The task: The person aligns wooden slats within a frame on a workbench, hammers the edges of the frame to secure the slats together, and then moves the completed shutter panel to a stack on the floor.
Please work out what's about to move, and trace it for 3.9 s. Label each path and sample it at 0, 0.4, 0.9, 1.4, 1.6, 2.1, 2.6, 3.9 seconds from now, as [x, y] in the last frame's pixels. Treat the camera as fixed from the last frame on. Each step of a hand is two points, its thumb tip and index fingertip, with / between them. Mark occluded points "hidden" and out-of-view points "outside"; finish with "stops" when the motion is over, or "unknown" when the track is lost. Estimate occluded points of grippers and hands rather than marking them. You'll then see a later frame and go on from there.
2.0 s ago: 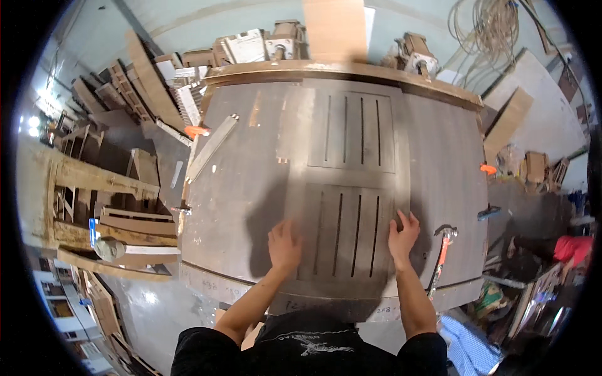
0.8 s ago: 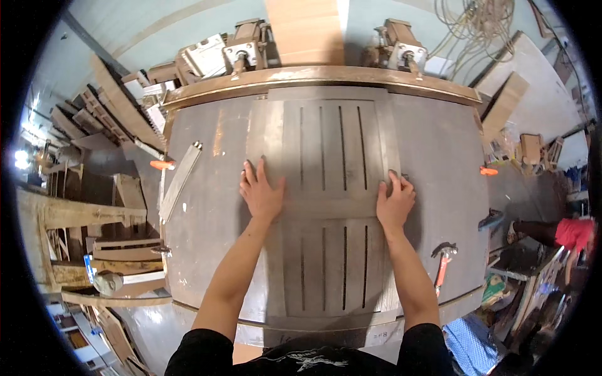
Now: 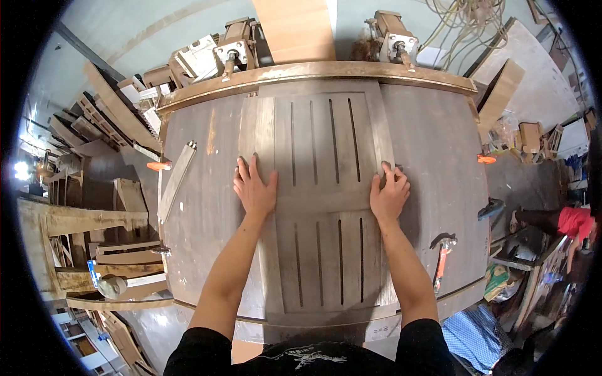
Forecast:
slatted wooden shutter panel: [325, 199] [324, 199] [335, 188] [342, 195] [363, 212] [244, 230] [260, 225] outside
left hand: [274, 174]/[253, 157] [273, 175]/[251, 158] [266, 279]/[260, 263] [286, 312]/[277, 295] [311, 329]/[300, 309] [175, 357]/[187, 329] [201, 312]/[205, 304] outside
right hand: [378, 178]/[386, 164] [375, 179]/[386, 163] [386, 272]/[408, 253] [421, 293]/[425, 274] [451, 361]/[457, 319] [303, 290]/[305, 276] [345, 288]/[345, 282] outside

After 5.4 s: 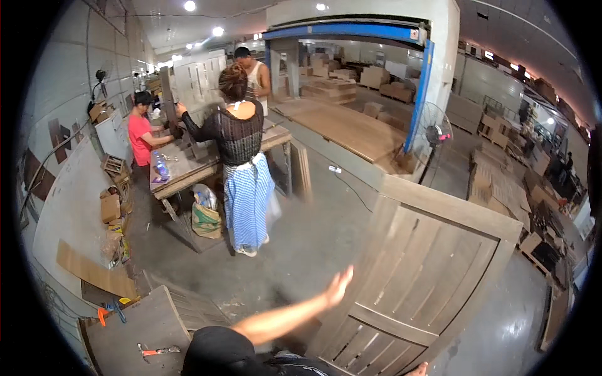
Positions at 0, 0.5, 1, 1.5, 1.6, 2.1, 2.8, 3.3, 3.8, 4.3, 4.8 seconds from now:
slatted wooden shutter panel: [406, 305] [400, 304] [372, 310] [377, 291] [375, 291] [372, 291] stops
left hand: [348, 267]/[351, 262] [334, 309]/[333, 317] [329, 297]/[319, 308] [338, 281]/[329, 290] [338, 282]/[328, 290] [317, 328]/[314, 332] [216, 346]/[211, 347] [219, 352]/[214, 355] [277, 296]/[272, 299] [342, 266]/[340, 265] [367, 258]/[368, 253]
right hand: [423, 361]/[420, 359] [418, 347]/[414, 349] [390, 344]/[386, 350] [396, 318]/[392, 322] [393, 319]/[391, 322] [370, 347]/[370, 348] [327, 315]/[330, 313] [367, 314]/[369, 315] [363, 317]/[362, 320] [388, 298]/[390, 304] [412, 273]/[419, 280]

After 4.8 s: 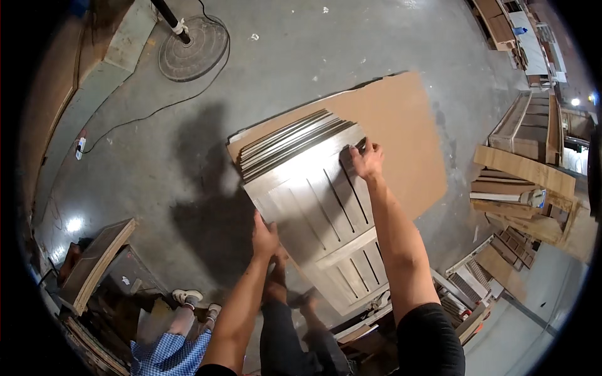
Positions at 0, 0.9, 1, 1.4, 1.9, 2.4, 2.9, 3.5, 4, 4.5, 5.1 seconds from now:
slatted wooden shutter panel: [331, 233] [326, 232] [326, 232] [325, 226] [334, 239] [380, 252] [379, 234] [351, 235] [343, 235] [341, 244] [341, 244]
left hand: [272, 223]/[256, 208] [271, 226]/[254, 210] [266, 224]/[249, 208] [257, 192]/[248, 175] [236, 216]/[228, 214] [282, 97]/[302, 121] [317, 131]/[305, 129] [292, 154]/[282, 145] [278, 169]/[266, 154] [260, 238]/[254, 227] [267, 325]/[266, 332]
right hand: [351, 150]/[367, 139] [346, 178]/[354, 166] [352, 204]/[360, 193] [371, 287]/[372, 290] [370, 298]/[363, 299] [404, 318]/[397, 311] [414, 297]/[405, 289] [376, 291]/[367, 288] [363, 294]/[355, 294] [347, 330]/[341, 331] [336, 354]/[330, 351]

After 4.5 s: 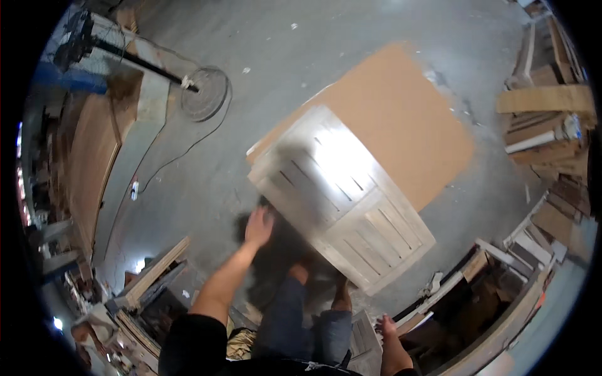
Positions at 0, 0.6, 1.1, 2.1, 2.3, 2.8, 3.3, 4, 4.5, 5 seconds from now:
slatted wooden shutter panel: [365, 343] [365, 343] [365, 343] [365, 343] [365, 343] [360, 346] [359, 361] [362, 359] outside outside
left hand: [272, 218]/[267, 211] [289, 301]/[290, 310] [367, 318]/[363, 308] [454, 269]/[450, 262] [472, 275]/[469, 269] [447, 351]/[443, 350] outside outside outside [492, 348]/[488, 343]
right hand: [385, 314]/[382, 316] [371, 340]/[368, 337] [372, 361]/[367, 360] [380, 354]/[376, 350] [371, 368]/[370, 364] [381, 360]/[380, 357] outside outside/[380, 369] outside outside

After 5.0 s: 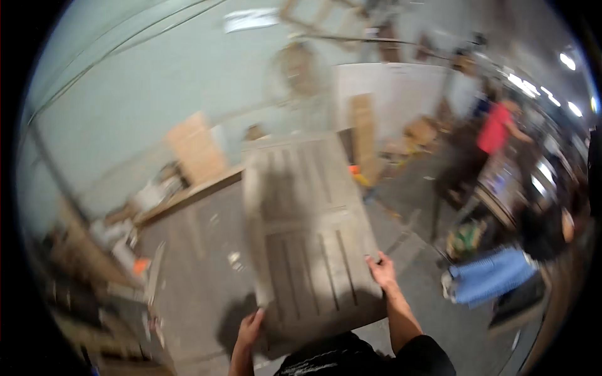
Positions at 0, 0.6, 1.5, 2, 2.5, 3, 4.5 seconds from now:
slatted wooden shutter panel: [306, 224] [258, 239] [246, 246] [247, 245] [247, 247] [250, 240] [212, 240]
claw hammer with orange handle: [349, 247] [349, 247] [349, 247] [349, 247] [349, 247] [349, 247] [254, 194]
left hand: [263, 314]/[268, 318] [248, 316]/[246, 317] [252, 318]/[237, 310] [250, 323]/[235, 316] [232, 295]/[219, 288] [248, 300]/[237, 297] [201, 232]/[186, 225]
right hand: [367, 258]/[371, 255] [314, 252]/[316, 244] [305, 265]/[303, 254] [305, 262]/[304, 249] [295, 251]/[301, 235] [321, 266]/[324, 255] [285, 220]/[276, 189]

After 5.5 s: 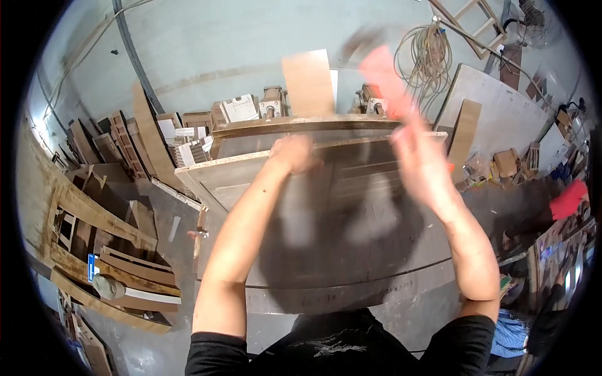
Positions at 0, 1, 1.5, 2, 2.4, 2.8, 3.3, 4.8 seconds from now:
slatted wooden shutter panel: [320, 183] [323, 175] [332, 188] [342, 190] [337, 189] [335, 193] stops
claw hammer with orange handle: [388, 85] [441, 200] [424, 243] stops
left hand: [319, 166]/[306, 149] [254, 159]/[232, 153] [264, 162]/[245, 171] [298, 237]/[286, 231] [304, 248]/[286, 232] [306, 254]/[293, 240] [305, 257]/[294, 244] [300, 186]/[286, 177]
right hand: [390, 144]/[389, 111] [434, 218]/[440, 205] [375, 256]/[380, 247] [384, 237]/[393, 229] [383, 230]/[392, 216] [378, 235]/[385, 223] [379, 237]/[383, 225] [368, 184]/[373, 175]

